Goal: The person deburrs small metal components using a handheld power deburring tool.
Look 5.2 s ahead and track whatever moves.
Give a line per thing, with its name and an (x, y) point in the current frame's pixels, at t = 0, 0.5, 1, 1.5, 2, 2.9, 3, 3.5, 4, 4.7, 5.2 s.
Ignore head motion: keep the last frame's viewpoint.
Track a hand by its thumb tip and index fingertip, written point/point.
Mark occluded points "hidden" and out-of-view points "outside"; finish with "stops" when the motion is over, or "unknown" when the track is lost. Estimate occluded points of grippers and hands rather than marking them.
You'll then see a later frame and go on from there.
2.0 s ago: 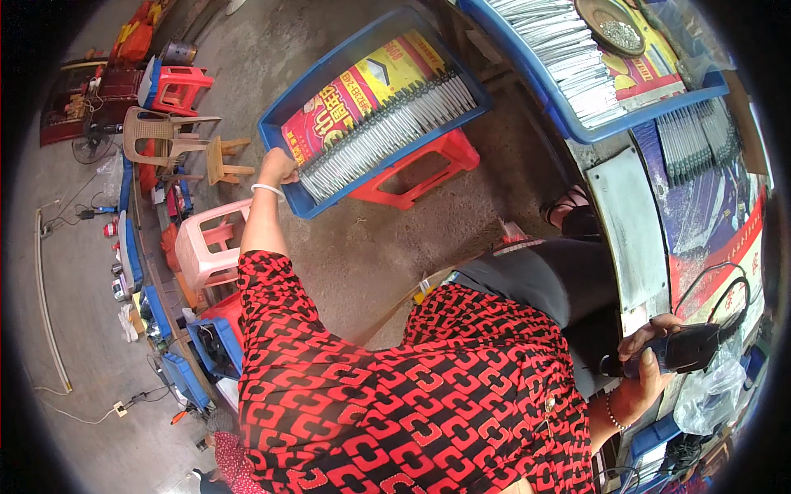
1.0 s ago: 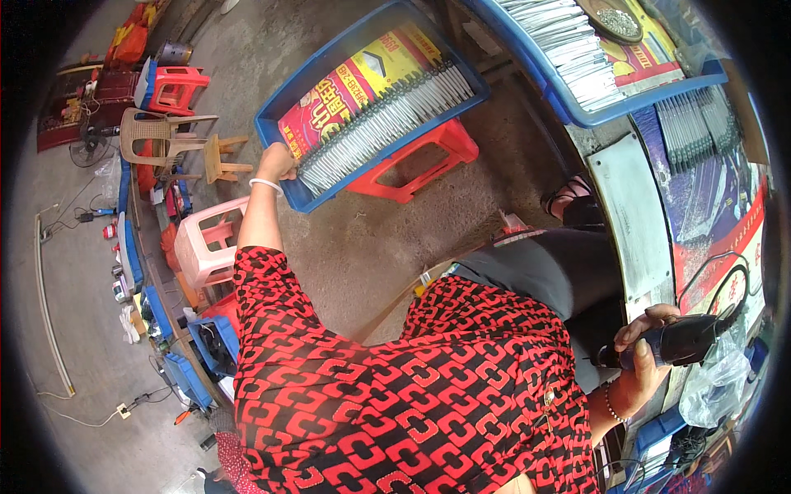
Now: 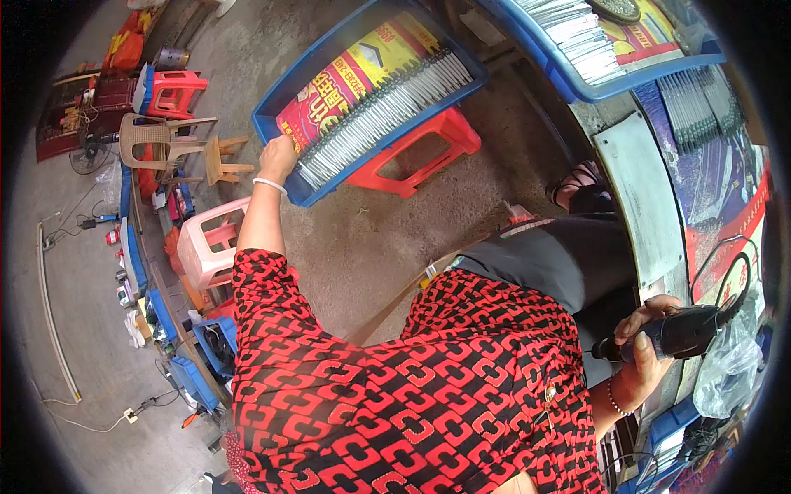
blue and black corded power tool: (662, 337) (676, 358) (683, 392) (695, 468) (693, 452) (723, 424) (724, 422) hidden hidden hidden hidden
metal drawing compass with dark head: hidden hidden hidden hidden (712, 127) (689, 273) (686, 273) (671, 282) (675, 268) (690, 248) (692, 253)
left hand: (295, 150)/(290, 148) (294, 151)/(289, 148) (302, 127)/(299, 125) (630, 219)/(639, 212) (709, 133)/(716, 130) (689, 274)/(692, 264) (685, 280)/(688, 271) (672, 285)/(668, 284) (676, 266)/(672, 266) (693, 246)/(691, 252) (698, 237)/(695, 256)
right hand: (639, 338)/(654, 298) (659, 358)/(674, 315) (671, 391)/(691, 351) (693, 470)/(715, 438) (691, 448)/(705, 423) (722, 417)/(732, 396) (724, 419)/(734, 397) unknown

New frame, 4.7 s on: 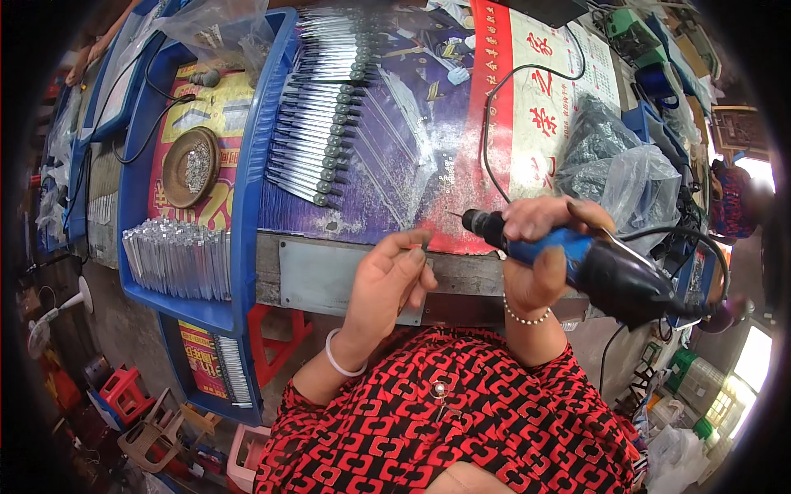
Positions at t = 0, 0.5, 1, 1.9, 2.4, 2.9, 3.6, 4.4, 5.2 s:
blue and black corded power tool: (577, 261) (605, 311) (559, 223) (593, 382) (572, 399) (574, 420) (575, 392) (501, 320) (474, 307)
metal drawing compass with dark head: (420, 253) (428, 252) (419, 265) (412, 274) (408, 284) (406, 284) (422, 332) (441, 323) (439, 321)
left hand: (418, 253)/(430, 247) (420, 233)/(437, 243) (409, 252)/(425, 255) (395, 255)/(414, 265) (388, 256)/(421, 271) (386, 263)/(415, 277) (425, 339)/(426, 328) (444, 329)/(445, 326) (440, 323)/(450, 343)
right hand: (546, 251)/(585, 201) (593, 346)/(626, 262) (517, 196)/(561, 166) (580, 440)/(642, 358) (532, 452)/(608, 385) (531, 467)/(605, 410) (555, 419)/(593, 362) (466, 345)/(471, 312) (455, 334)/(459, 301)

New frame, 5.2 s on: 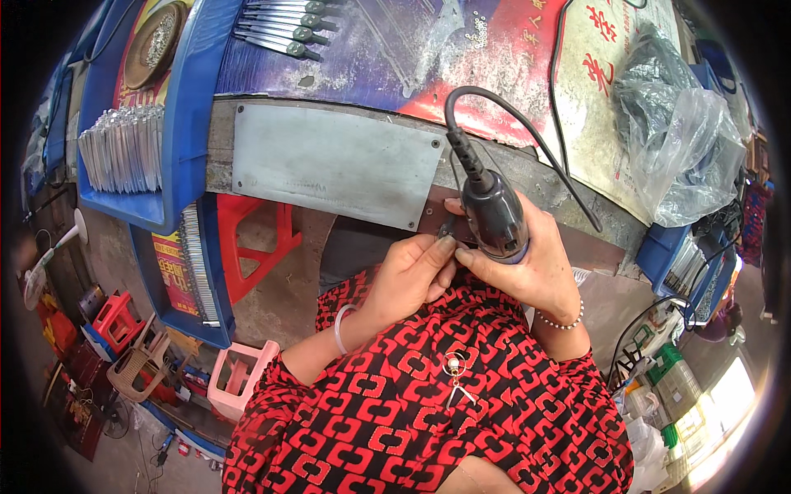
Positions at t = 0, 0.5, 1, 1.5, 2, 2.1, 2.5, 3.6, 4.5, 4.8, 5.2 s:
blue and black corded power tool: (497, 220) (556, 259) (534, 389) (513, 393) (509, 386) (509, 385) (532, 386) (507, 385) (544, 225) (559, 234) (562, 238)
metal drawing compass with dark head: (444, 235) (450, 233) (452, 237) (453, 238) (455, 240) (457, 239) (451, 235) (456, 238) (460, 264) (458, 267) (457, 271)
left hand: (445, 238)/(454, 268) (445, 237)/(461, 263) (455, 247)/(465, 265) (457, 249)/(463, 269) (459, 251)/(461, 272) (459, 251)/(461, 271) (458, 245)/(454, 273) (459, 248)/(457, 275) (470, 272)/(472, 264) (466, 272)/(476, 276) (472, 275)/(481, 275)
right hand: (465, 253)/(476, 208) (491, 271)/(508, 217) (503, 425)/(563, 383) (476, 414)/(522, 385) (461, 403)/(512, 371) (465, 401)/(515, 367) (493, 420)/(563, 378) (459, 420)/(512, 366) (491, 277)/(486, 219) (500, 284)/(494, 231) (505, 284)/(500, 233)

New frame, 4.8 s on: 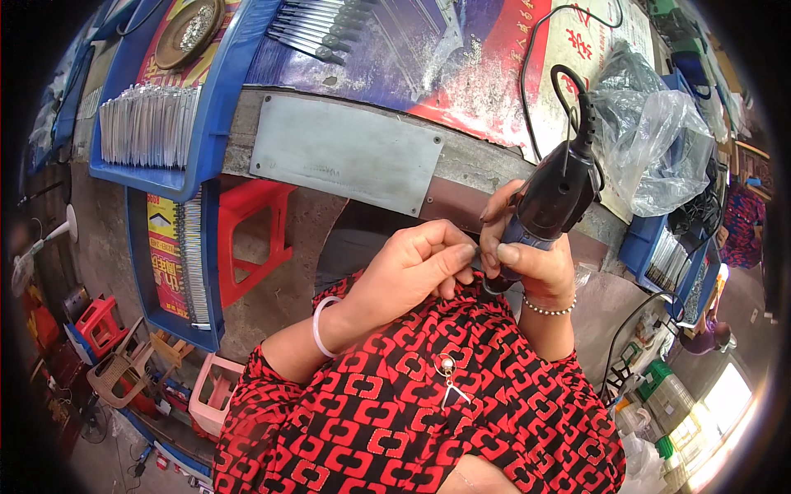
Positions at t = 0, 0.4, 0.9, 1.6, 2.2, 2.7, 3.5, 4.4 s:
blue and black corded power tool: (546, 207) (549, 211) (546, 203) (505, 195) (508, 157) (512, 163) stops
metal drawing compass with dark head: (459, 248) (457, 251) (455, 255) (424, 241) (431, 207) (449, 208) (446, 216) (439, 225)
left hand: (466, 252)/(474, 258) (471, 255)/(479, 258) (463, 260)/(472, 237) (421, 249)/(422, 226) (419, 233)/(428, 232) (442, 223)/(453, 214) (436, 227)/(446, 217) (424, 234)/(431, 221)
right hand: (498, 254)/(490, 212) (503, 255)/(495, 214) (500, 244)/(491, 204) (456, 240)/(453, 191) (492, 180)/(523, 139) (444, 248)/(449, 249) (434, 246)/(436, 259) (430, 262)/(438, 276)

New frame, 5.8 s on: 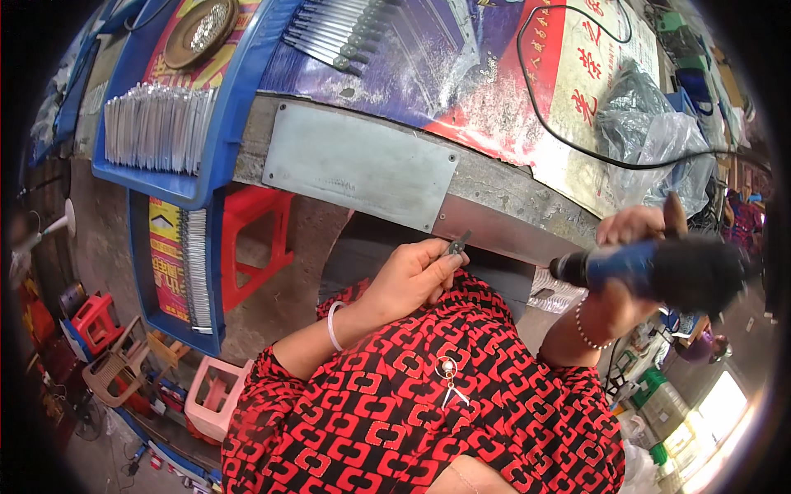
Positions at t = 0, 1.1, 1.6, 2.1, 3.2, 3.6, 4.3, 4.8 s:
blue and black corded power tool: (649, 270) (542, 341) (545, 336) (541, 337) (542, 340) (538, 341) (598, 243) (514, 173)
metal drawing compass with dark head: (454, 249) (462, 249) (464, 252) (466, 253) (462, 252) (465, 256) (468, 258) (452, 230)
left hand: (459, 259)/(467, 263) (464, 257)/(463, 278) (465, 263)/(473, 269) (465, 264)/(473, 270) (467, 260)/(462, 282) (466, 264)/(473, 272) (460, 271)/(465, 240) (445, 252)/(451, 240)
right hand: (612, 283)/(671, 191) (514, 406)/(569, 333) (515, 406)/(564, 328) (513, 395)/(553, 335) (515, 406)/(560, 321) (503, 405)/(544, 322) (530, 264)/(574, 192) (478, 235)/(497, 199)

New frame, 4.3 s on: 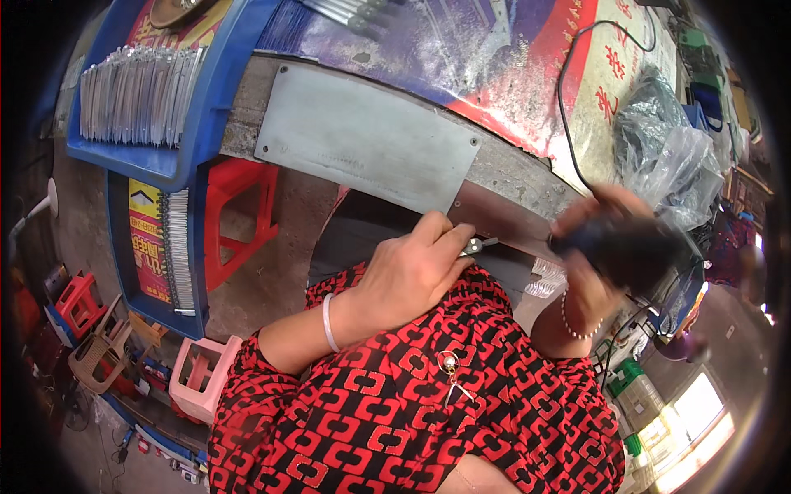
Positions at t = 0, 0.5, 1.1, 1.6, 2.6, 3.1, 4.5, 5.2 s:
blue and black corded power tool: (618, 251) (524, 161) (524, 161) (524, 161) (520, 155) (594, 176) (651, 299) (688, 306)
metal drawing compass with dark head: (472, 247) (461, 220) (451, 230) (450, 231) (442, 223) (429, 235) (180, 151) hidden
left hand: (462, 261)/(469, 228) (453, 244)/(459, 231) (450, 247)/(460, 234) (440, 243)/(448, 230) (442, 252)/(448, 220) (409, 250)/(426, 224) (188, 149)/(186, 147) (190, 237)/(200, 241)
right hand: (548, 265)/(596, 193) (486, 226)/(510, 190) (437, 269)/(447, 270) (429, 272)/(434, 278) (521, 208)/(539, 181) (566, 210)/(615, 168) (614, 318)/(661, 241) (693, 339)/(712, 278)

